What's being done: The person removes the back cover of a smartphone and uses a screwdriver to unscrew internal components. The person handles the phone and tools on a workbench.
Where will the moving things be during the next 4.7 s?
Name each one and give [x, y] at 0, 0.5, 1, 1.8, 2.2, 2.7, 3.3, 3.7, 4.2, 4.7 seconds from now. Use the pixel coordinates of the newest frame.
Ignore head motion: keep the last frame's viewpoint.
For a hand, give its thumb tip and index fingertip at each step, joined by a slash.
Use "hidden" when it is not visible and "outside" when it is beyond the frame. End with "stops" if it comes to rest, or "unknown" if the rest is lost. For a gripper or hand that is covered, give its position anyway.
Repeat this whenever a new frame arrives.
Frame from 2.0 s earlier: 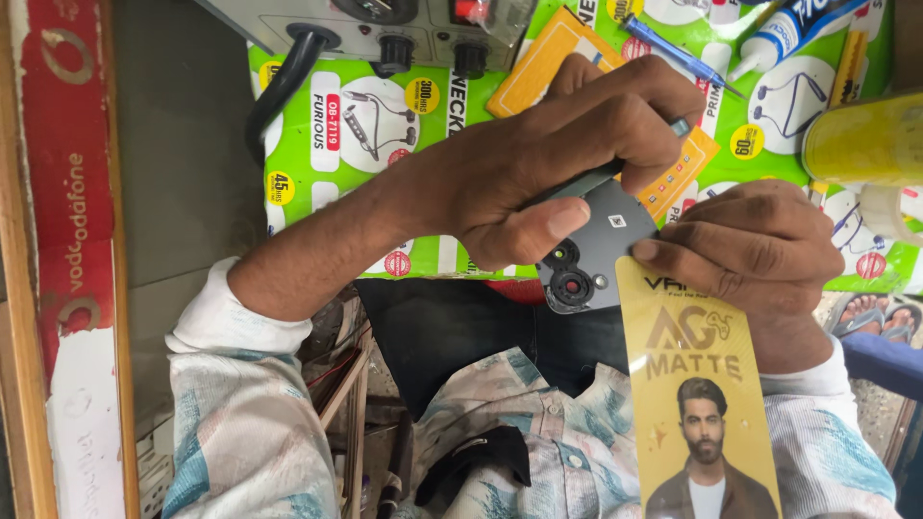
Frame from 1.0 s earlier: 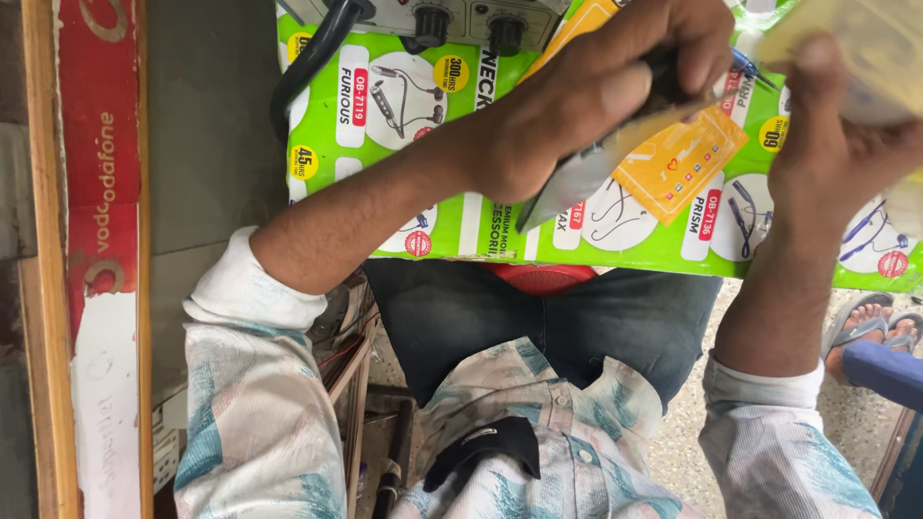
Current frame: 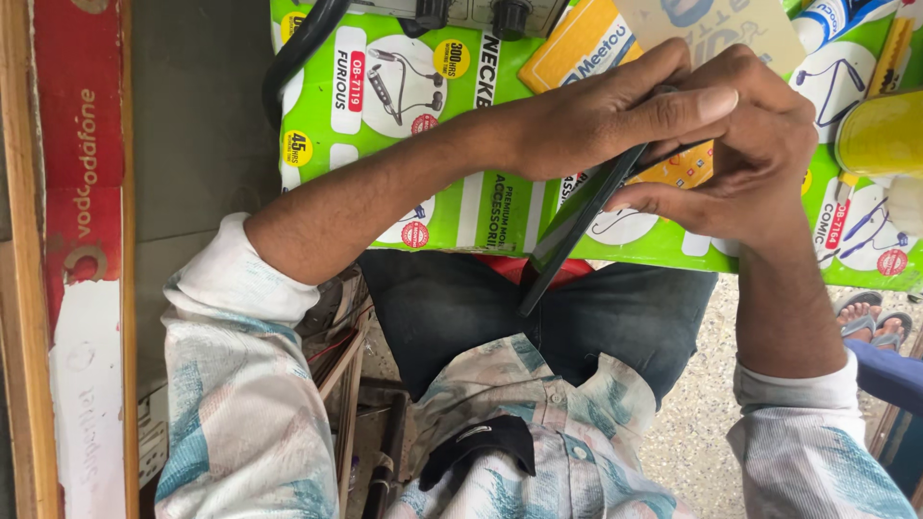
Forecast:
dark smartphone body: [594, 199] [589, 203] [592, 212] [586, 211] [592, 205] [712, 89] [716, 63] [703, 57] [688, 68] [667, 69]
grey phone back cover: [600, 202] [593, 206] [596, 215] [593, 220] [600, 209] [717, 118] [679, 126] [665, 135] [661, 165] [671, 185]
left hand: [696, 114]/[688, 110] [691, 129]/[683, 137] [686, 160]/[686, 149] [671, 167]/[681, 157] [684, 146]/[700, 131] [687, 114]/[742, 40] [672, 97]/[735, 21] [647, 74]/[695, 8] [642, 63]/[697, 4] [641, 36]/[707, 14]
right hand: [621, 200]/[658, 141] [611, 205]/[637, 172] [623, 218]/[643, 191] [630, 269]/[650, 226] [632, 221]/[653, 184] [702, 136]/[756, 103] [698, 123]/[741, 92] [674, 119]/[702, 122] [699, 158]/[697, 171] [769, 209]/[724, 204]

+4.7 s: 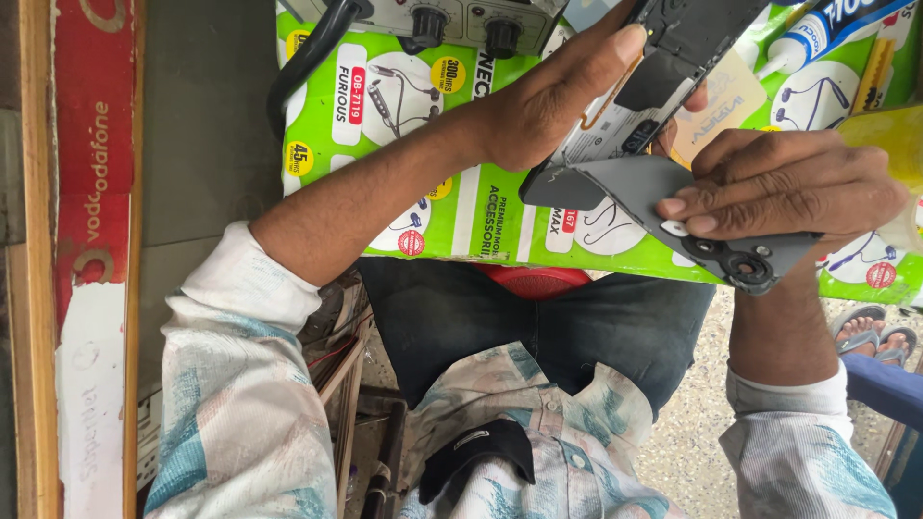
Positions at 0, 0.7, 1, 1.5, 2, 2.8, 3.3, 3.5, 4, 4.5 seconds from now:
dark smartphone body: [652, 84] [725, 91] [710, 111] [691, 78] [682, 77] [638, 60] [639, 60] [639, 61] [661, 71] [675, 86]
grey phone back cover: [656, 195] [710, 173] [691, 205] [659, 213] [646, 221] [631, 226] [625, 231] [622, 235] [700, 204] [683, 286]
left hand: [625, 52]/[689, 31] [640, 156]/[705, 36] [646, 157]/[713, 50] [645, 160]/[706, 56] [648, 141]/[699, 42] [649, 105]/[672, 62] [651, 94]/[664, 60] [652, 97]/[662, 61] [662, 117]/[691, 90] [653, 138]/[693, 100]
right hand: [748, 219]/[708, 214] [684, 133]/[694, 124] [673, 156]/[675, 142] [669, 217]/[655, 186] [664, 237]/[647, 200] [653, 260]/[633, 228] [658, 266]/[639, 239] [654, 271]/[638, 248] [626, 201]/[640, 180] [600, 216]/[592, 194]

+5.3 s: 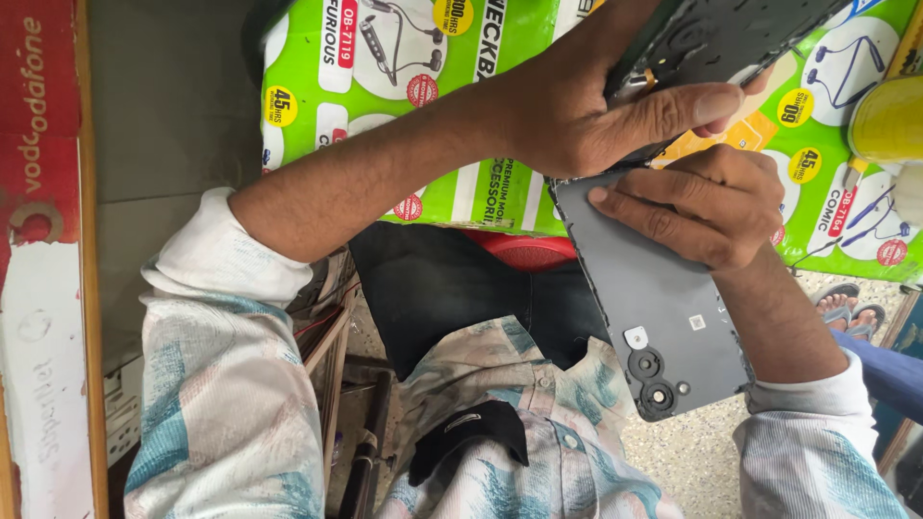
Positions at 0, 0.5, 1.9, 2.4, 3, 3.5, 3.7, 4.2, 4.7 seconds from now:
dark smartphone body: [707, 46] [707, 55] [612, 85] [631, 92] [643, 101] [597, 76] [596, 73] [542, 129] [489, 143]
grey phone back cover: [652, 291] [633, 292] [637, 282] [868, 231] [901, 80] [897, 147] [830, 194] [679, 229] [661, 160]
left hand: [712, 115]/[730, 59] [697, 127]/[721, 57] [667, 59]/[658, 89] outside/[713, 42] [697, 28]/[733, 53] [658, 32]/[670, 53] [640, 37]/[653, 47] [563, 123]/[585, 113] [493, 118]/[532, 117]
right hand: [631, 206]/[601, 190] [618, 223]/[589, 202] [629, 230]/[619, 232] [858, 76]/[869, 64] [916, 69]/[885, 62] [867, 127]/[908, 116] [798, 206]/[837, 176] [713, 267]/[711, 229] [716, 201]/[717, 163]

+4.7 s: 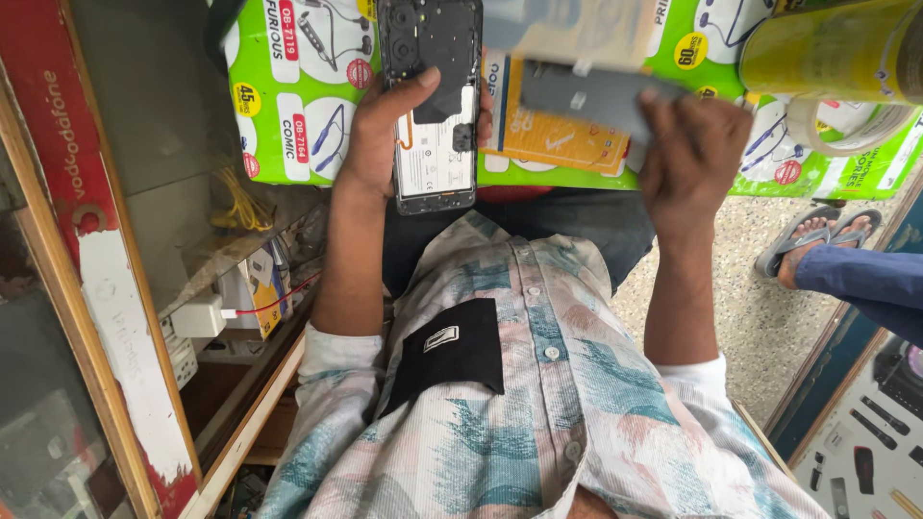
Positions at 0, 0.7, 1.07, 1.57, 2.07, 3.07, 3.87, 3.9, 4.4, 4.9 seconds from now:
dark smartphone body: [434, 101] [366, 99] [368, 98] [374, 86] [384, 88] [421, 86] [547, 90] [558, 82] [569, 81] [496, 68]
grey phone back cover: [598, 98] [534, 105] [543, 107] [554, 94] [554, 94] outside outside outside hidden hidden
left hand: [432, 79]/[473, 70] [303, 81]/[375, 28] [288, 68]/[377, 35] [284, 63]/[393, 13] [293, 57]/[403, 8] [341, 48]/[449, 20] [503, 128]/outside [507, 126]/outside [542, 150]/[568, 17] [489, 131]/[476, 13]
right hand: [654, 131]/[648, 96] [566, 176]/[589, 113] [565, 169]/[617, 76] [685, 35]/outside [645, 25]/outside outside [568, 177]/[638, 101] [577, 168]/[646, 93] outside unknown

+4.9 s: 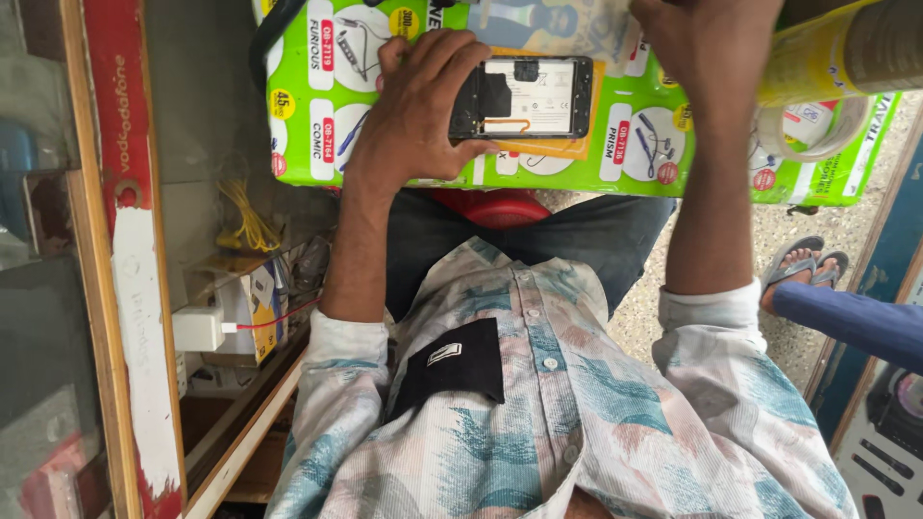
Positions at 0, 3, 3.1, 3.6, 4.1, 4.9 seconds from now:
dark smartphone body: [502, 98] [537, 104] [546, 102] [514, 107] stops
blue precision screwdriver: hidden [667, 35] [665, 36] [659, 45] [641, 63] [639, 55]
left hand: [493, 155]/[486, 50] [592, 138]/[633, 37] [565, 151]/[591, 44] [558, 157]/[580, 78] [563, 155]/[582, 74] unknown

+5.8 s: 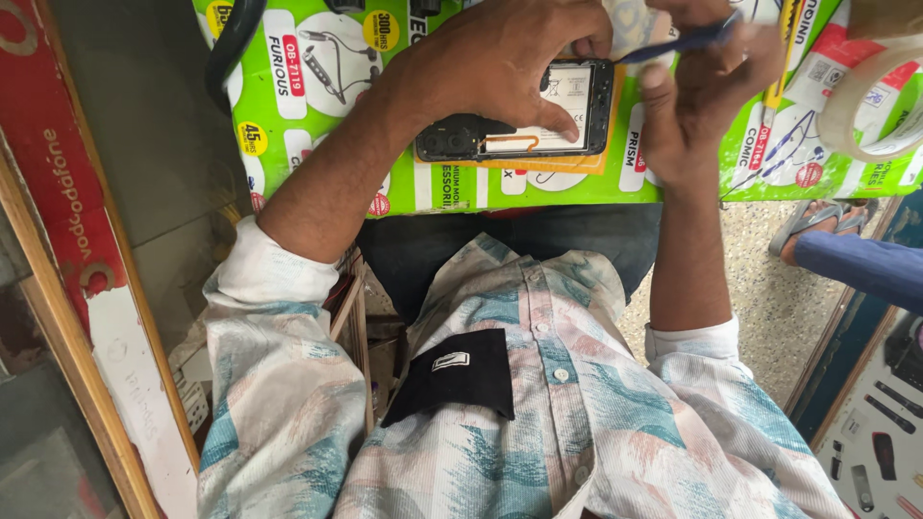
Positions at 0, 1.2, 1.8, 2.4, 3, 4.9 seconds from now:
blue precision screwdriver: [678, 43] [678, 37] [697, 28] outside outside outside
left hand: [571, 135]/[589, 51] [594, 83]/[591, 54] [596, 71]/[590, 53] [588, 38]/[596, 16] [603, 27]/[607, 6] unknown
right hand: [649, 63]/[746, 25] [644, 45]/[745, 10] [666, 31]/outside outside outside outside

